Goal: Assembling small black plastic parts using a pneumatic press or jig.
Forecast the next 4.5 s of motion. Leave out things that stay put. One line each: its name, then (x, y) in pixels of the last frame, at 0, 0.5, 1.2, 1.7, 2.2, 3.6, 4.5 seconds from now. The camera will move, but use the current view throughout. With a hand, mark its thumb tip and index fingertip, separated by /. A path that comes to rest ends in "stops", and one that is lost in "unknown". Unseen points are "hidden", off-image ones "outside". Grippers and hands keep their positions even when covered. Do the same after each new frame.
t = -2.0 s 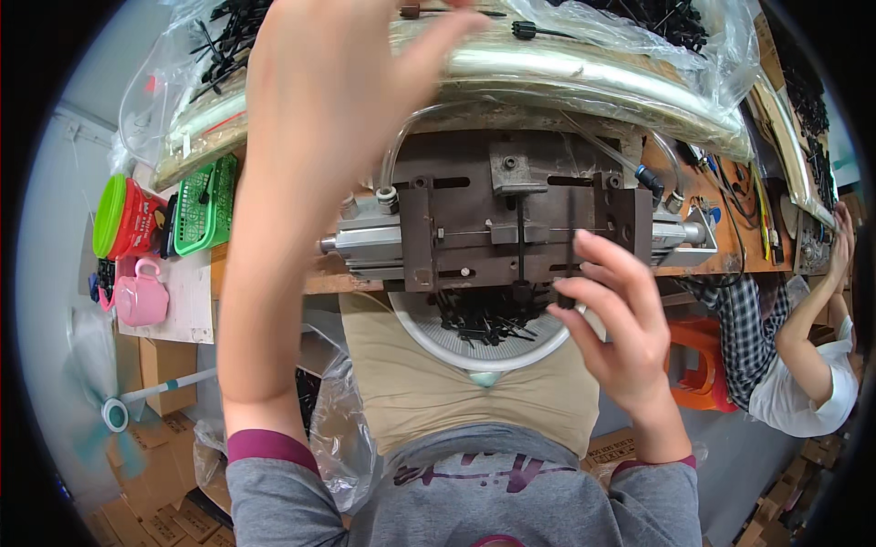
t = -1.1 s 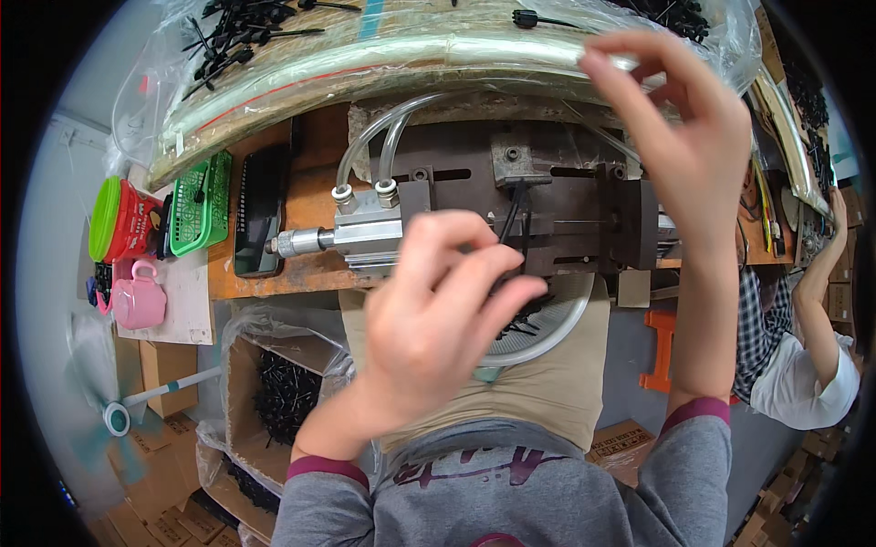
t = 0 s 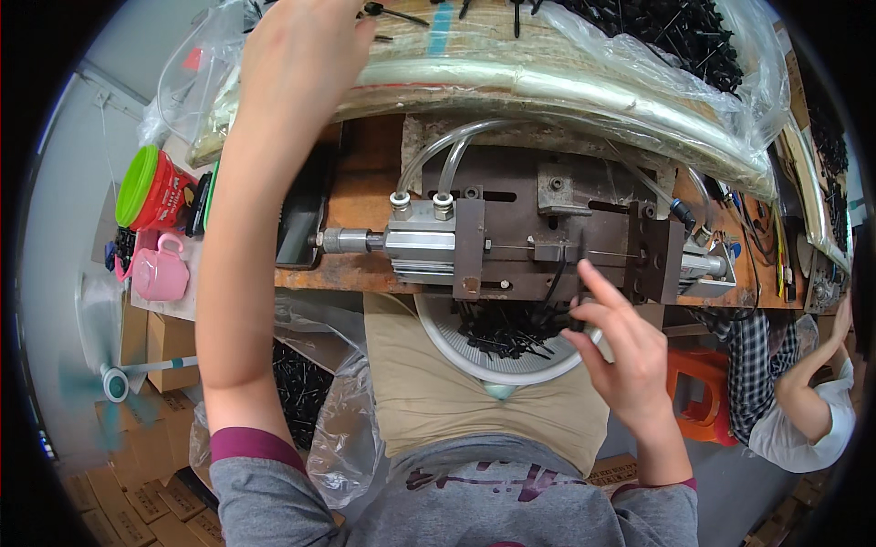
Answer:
black plastic stem part: (580, 278) (565, 234) hidden hidden hidden hidden hidden
bunch of black plastic stem parts: hidden hidden (517, 50) (528, 45) (602, 44) (706, 283) (661, 311)
black plastic stem part: hidden hidden hidden (350, 26) hidden (561, 236) hidden
black plastic stem part: hidden hidden hidden hidden hidden (631, 269) (559, 241)
left hand: (368, 19)/outside (479, 8)/outside (455, 38)/(470, 22) (397, 19)/outside (508, 253)/(479, 222) (550, 321)/(558, 295) (547, 321)/(554, 295)
right hand: (574, 333)/(586, 317) (558, 321)/(567, 308) (533, 60)/(534, 17) (539, 55)/(539, 39) (592, 58)/(588, 35) (675, 299)/(668, 259) (643, 325)/(641, 308)

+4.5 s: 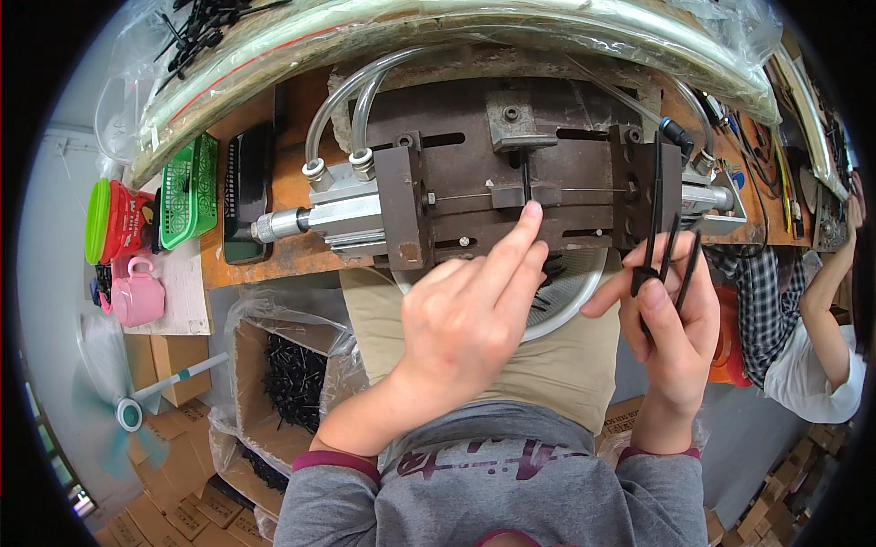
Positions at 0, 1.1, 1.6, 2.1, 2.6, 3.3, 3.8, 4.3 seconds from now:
bunch of black plastic stem parts: (662, 260) (650, 291) (647, 285) hidden hidden hidden hidden hidden
black plastic stem part: hidden (527, 178) (532, 224) hidden hidden hidden hidden hidden
black plastic stem part: hidden hidden hidden (633, 307) (399, 210) (398, 270) (445, 275) (500, 195)
handful of black plastic stem parts: hidden hidden hidden hidden (190, 13) outside outside outside
left hand: (524, 279)/(527, 248) (526, 281)/(534, 249) (537, 319)/(545, 286) (541, 296)/(549, 253) (451, 311)/(415, 267) (405, 350)/(385, 326) (449, 349)/(443, 328) (515, 296)/(513, 263)
right hand: (640, 280)/(637, 256) (653, 282)/(616, 295) (663, 258)/(624, 271) (641, 298)/(619, 298) outside (265, 1)/outside outside outside

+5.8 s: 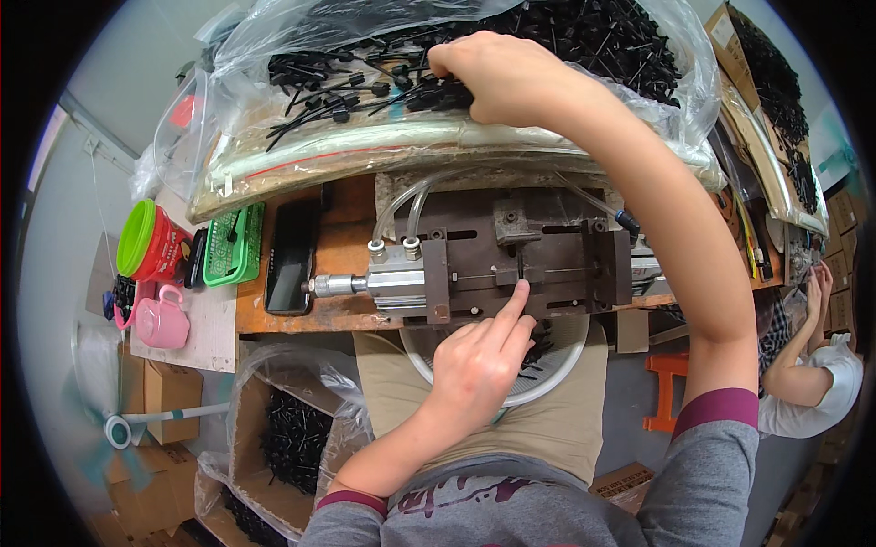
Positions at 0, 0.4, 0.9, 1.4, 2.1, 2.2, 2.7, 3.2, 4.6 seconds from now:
bunch of black plastic stem parts: (441, 90) (513, 59) (599, 30) (602, 192) (619, 304) (607, 310) (632, 296) (617, 325) hidden
black plastic stem part: hidden hidden hidden (551, 297) (519, 264) (520, 269) hidden hidden hidden
left hand: (524, 344)/(523, 326) (525, 336)/(524, 317) (558, 372)/(551, 322) (533, 346)/(542, 311) (521, 339)/(525, 315) (530, 346)/(531, 314) (526, 357)/(528, 331) (547, 363)/(560, 318) (520, 361)/(530, 330)
right hand: (477, 88)/(451, 73) (500, 71)/(509, 58) (573, 15)/(578, 15) (585, 206)/(577, 193) (609, 306)/(608, 285) (595, 321)/(596, 296) (610, 291)/(619, 277) (598, 336)/(601, 322) (606, 321)/(592, 287)

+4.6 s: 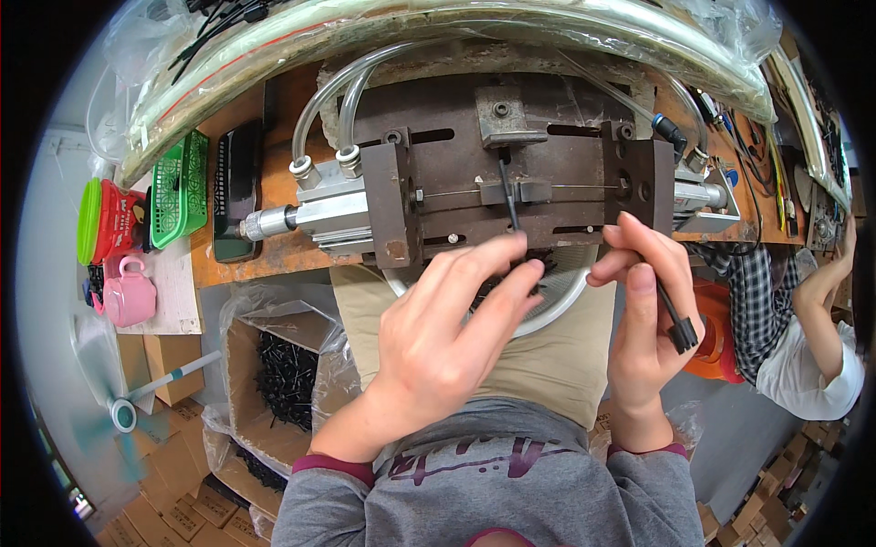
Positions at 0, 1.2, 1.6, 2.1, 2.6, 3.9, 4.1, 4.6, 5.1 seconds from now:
black plastic stem part: (668, 304) (516, 172) (525, 224) hidden hidden hidden hidden hidden hidden
black plastic stem part: hidden outside (451, 65) (520, 181) (515, 170) hidden hidden hidden hidden
bunch of black plastic stem parts: hidden outside outside outside outside (643, 285) (674, 275) (658, 311) (629, 330)
black plastic stem part: hidden hidden hidden hidden hidden (516, 222) (520, 187) (518, 184) hidden
left hand: (517, 308)/(531, 271) outside (468, 167)/(460, 102) (518, 285)/(520, 262) (520, 275)/(520, 251) (520, 321)/(526, 284) (522, 286)/(524, 257) (546, 302)/(552, 243) (544, 329)/(550, 278)
right hand: (637, 269)/(621, 217) (522, 274)/(528, 253) (594, 88)/(604, 60) outside outside (599, 290)/(602, 270) (647, 264)/(651, 236) (625, 280)/(649, 263) (593, 295)/(613, 267)

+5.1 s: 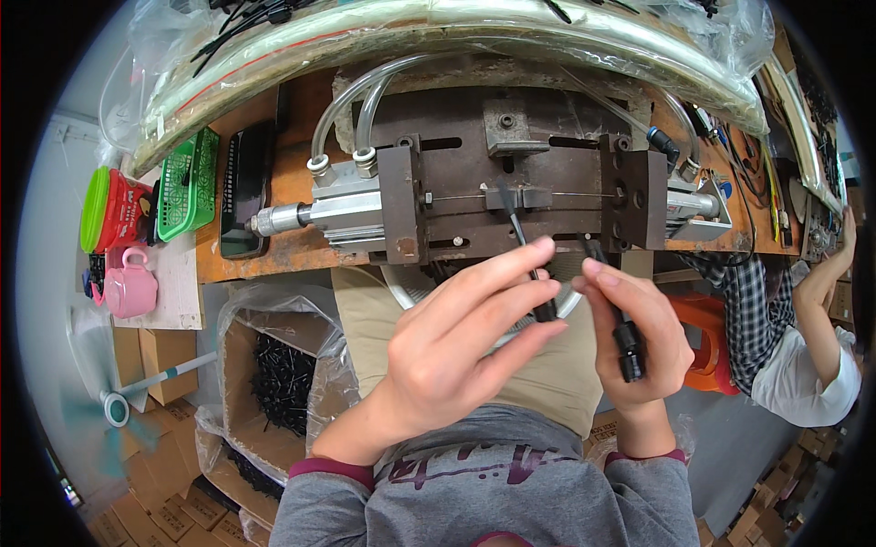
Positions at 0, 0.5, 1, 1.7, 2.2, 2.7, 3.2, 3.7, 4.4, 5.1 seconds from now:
black plastic stem part: (527, 254) (517, 185) (521, 234) hidden hidden hidden hidden hidden hidden hidden
black plastic stem part: hidden hidden (540, 238) (520, 175) hidden hidden hidden hidden hidden hidden
black plastic stem part: hidden hidden (613, 307) (582, 235) (518, 181) (524, 232) hidden hidden hidden hidden
black plastic stem part: hidden hidden hidden hidden outside (604, 231) (520, 179) (527, 234) hidden hidden
black plastic stem part: outside outside outside outside outside outside outside (480, 75) (515, 182) hidden
black plastic stem part: hidden hidden hidden hidden outside outside outside outside outside (506, 208)
black plastic stem part: hidden hidden hidden hidden outside outside outside outside outside (642, 163)
left hand: (542, 328)/(548, 278) (523, 284)/(520, 255) (532, 319)/(546, 277) (525, 273)/(527, 223) outside (468, 182)/(531, 162) outside (490, 150)/(485, 79) (516, 279)/(521, 252) (522, 295)/(519, 256)
right hand: (588, 296)/(607, 267) (600, 289)/(620, 268) (570, 289)/(602, 254) (567, 292)/(582, 266) (536, 276)/(531, 259) (597, 318)/(592, 218) (521, 278)/(525, 262) (573, 110)/(586, 86) outside (624, 216)/(651, 154)

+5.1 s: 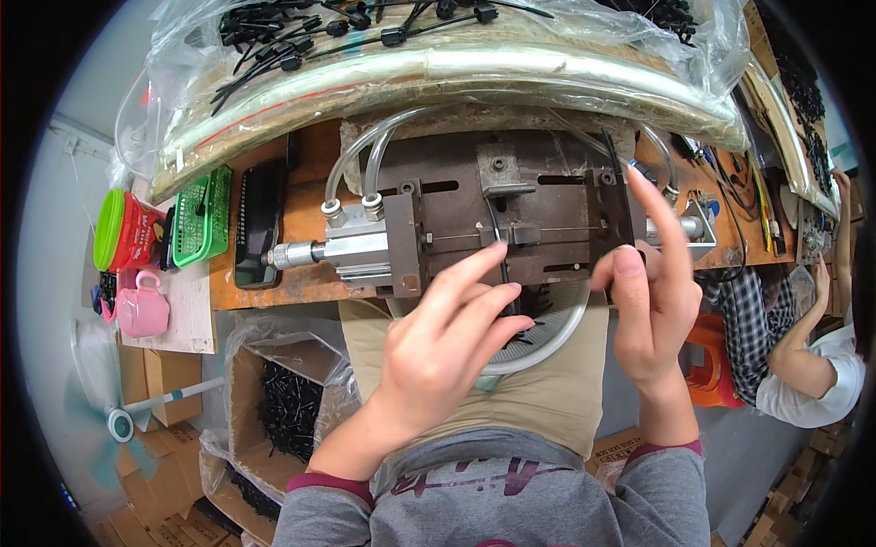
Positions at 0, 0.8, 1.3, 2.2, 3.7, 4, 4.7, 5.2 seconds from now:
black plastic stem part: (500, 246) (514, 266) hidden hidden hidden hidden hidden hidden
black plastic stem part: (620, 198) (537, 262) (512, 234) hidden hidden hidden hidden hidden
black plastic stem part: hidden hidden (408, 84) (504, 228) hidden hidden hidden hidden
black plastic stem part: hidden hidden hidden hidden (514, 239) (513, 217) hidden hidden
black plastic stem part: hidden hidden hidden outside (661, 183) (672, 239) (505, 216) hidden
black plastic stem part: hidden hidden hidden (521, 34) (521, 34) (521, 34) (528, 26) (490, 183)
left hand: (517, 323)/(512, 288) (416, 50)/(378, 27) (410, 104)/(397, 67) (513, 317)/(510, 296) (514, 331)/(513, 306) (520, 309)/(517, 283) (500, 16)/(502, 4) (489, 294)/(503, 254)
right hand: (607, 247)/(630, 188) (535, 324)/(532, 298) (526, 308)/(527, 280) (475, 13)/outside (646, 248)/(639, 165) (632, 272)/(672, 222) (518, 310)/(518, 292) (564, 55)/(568, 25)

